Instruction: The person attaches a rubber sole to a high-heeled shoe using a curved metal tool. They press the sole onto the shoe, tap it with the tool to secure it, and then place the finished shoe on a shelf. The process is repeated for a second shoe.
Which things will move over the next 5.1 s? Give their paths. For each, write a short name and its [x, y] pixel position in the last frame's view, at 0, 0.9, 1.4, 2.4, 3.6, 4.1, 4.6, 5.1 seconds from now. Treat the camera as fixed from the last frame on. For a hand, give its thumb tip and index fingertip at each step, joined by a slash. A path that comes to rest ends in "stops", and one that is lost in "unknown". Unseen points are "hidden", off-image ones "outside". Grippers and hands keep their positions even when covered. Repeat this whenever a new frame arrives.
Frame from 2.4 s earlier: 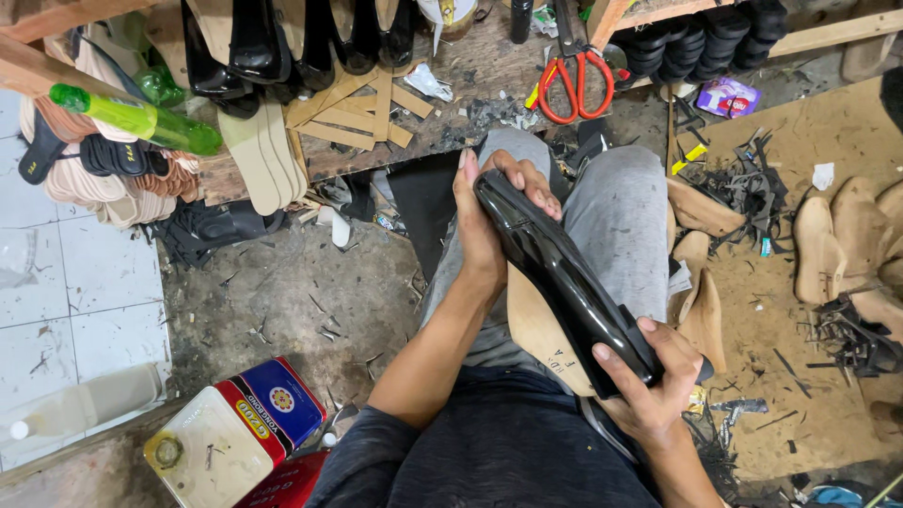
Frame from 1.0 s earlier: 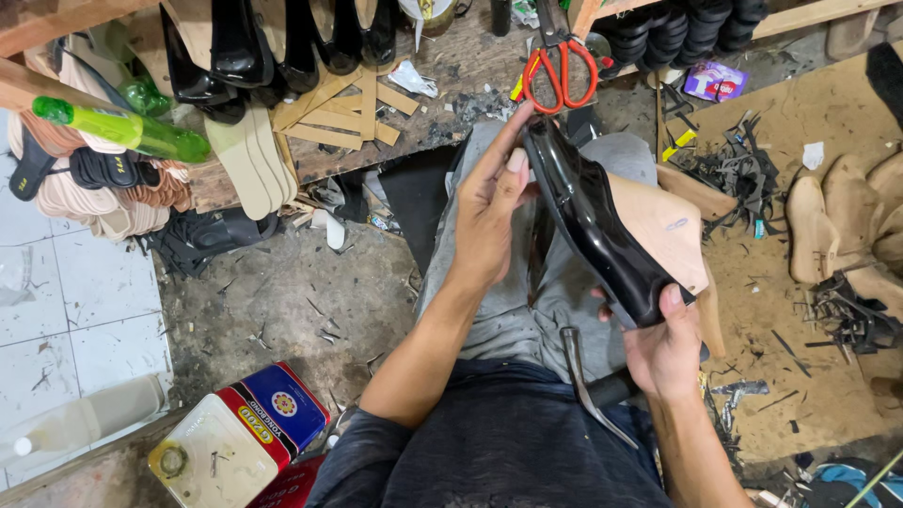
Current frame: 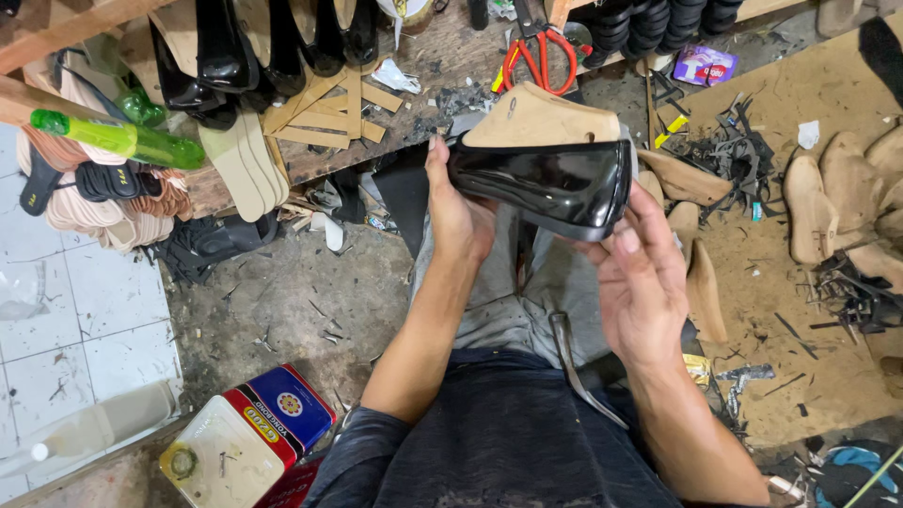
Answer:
glossy black shoe on wooden last: [543, 167] [549, 154] [541, 156] [515, 205] [620, 23] [457, 158] [283, 47] [291, 2]
left hand: [431, 142]/[469, 127] [427, 151]/[395, 142] [431, 142]/[460, 130] [455, 113]/[472, 87] [520, 217]/[521, 171] [528, 246]/[450, 182] [358, 98]/[271, 66] [329, 13]/outside
right hand: [628, 235]/[619, 178] [652, 217]/[630, 170] [621, 230]/[621, 165] [536, 297]/[562, 229] [639, 159]/[689, 70] [493, 264]/[506, 184] [587, 230]/[611, 175] [589, 229]/[591, 194]

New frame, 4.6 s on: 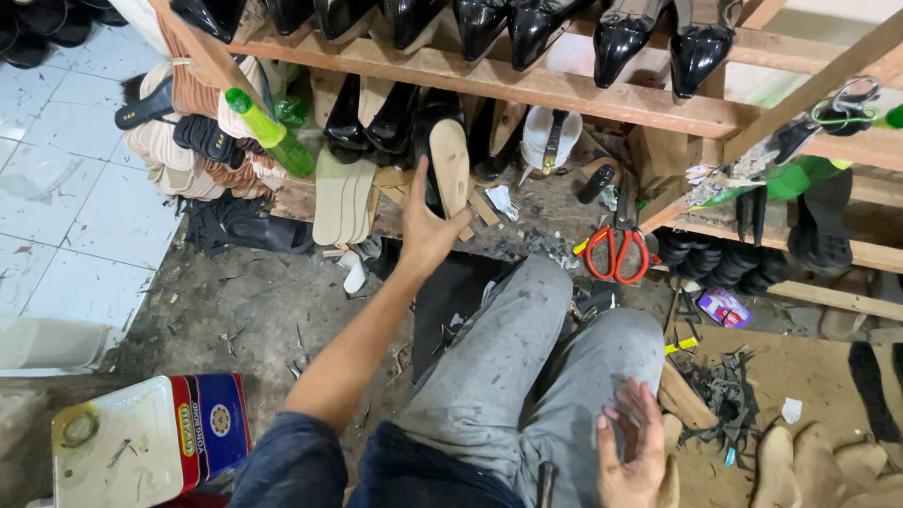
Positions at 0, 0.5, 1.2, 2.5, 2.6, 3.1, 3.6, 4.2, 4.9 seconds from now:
glossy black shoe on wooden last: [444, 155] [459, 122] [462, 140] stops
stack of black rubber soles: hidden hidden hidden outside outside [588, 299] [572, 315] [565, 310] [602, 324]
left hand: [472, 214]/[421, 157] [479, 140]/[444, 96] [522, 412]/[538, 386] [599, 419]/[617, 412] [632, 405]/[671, 386] [554, 300]/[629, 294] [539, 287]/[601, 284] [539, 289]/[593, 283] [545, 286]/[592, 298]
right hand: [603, 418]/[645, 384] [603, 416]/[620, 388] [747, 423]/[753, 404] outside outside [559, 427]/[608, 419] [546, 419]/[643, 406] [544, 414]/[623, 388] [670, 430]/[670, 359]

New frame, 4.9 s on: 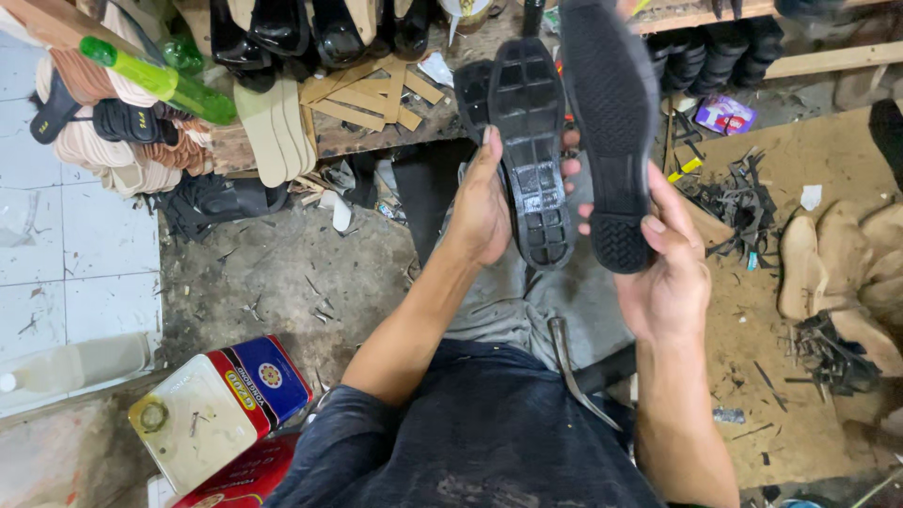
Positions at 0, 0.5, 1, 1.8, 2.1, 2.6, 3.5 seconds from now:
stack of black rubber soles: [564, 152] [539, 200] outside outside outside hidden hidden
second stack of black rubber soles: outside outside outside outside outside [588, 137] [544, 149]
left hand: [490, 131]/[547, 128] [539, 186]/[572, 183] [521, 177]/[526, 147] [495, 182]/[503, 163] [498, 182]/[506, 163] [563, 147]/[583, 118] [518, 171]/[536, 150]
right hand: [648, 228]/[639, 159] [559, 253]/[604, 202] outside outside [893, 19]/outside [616, 244]/[642, 200] [577, 218]/[610, 159]

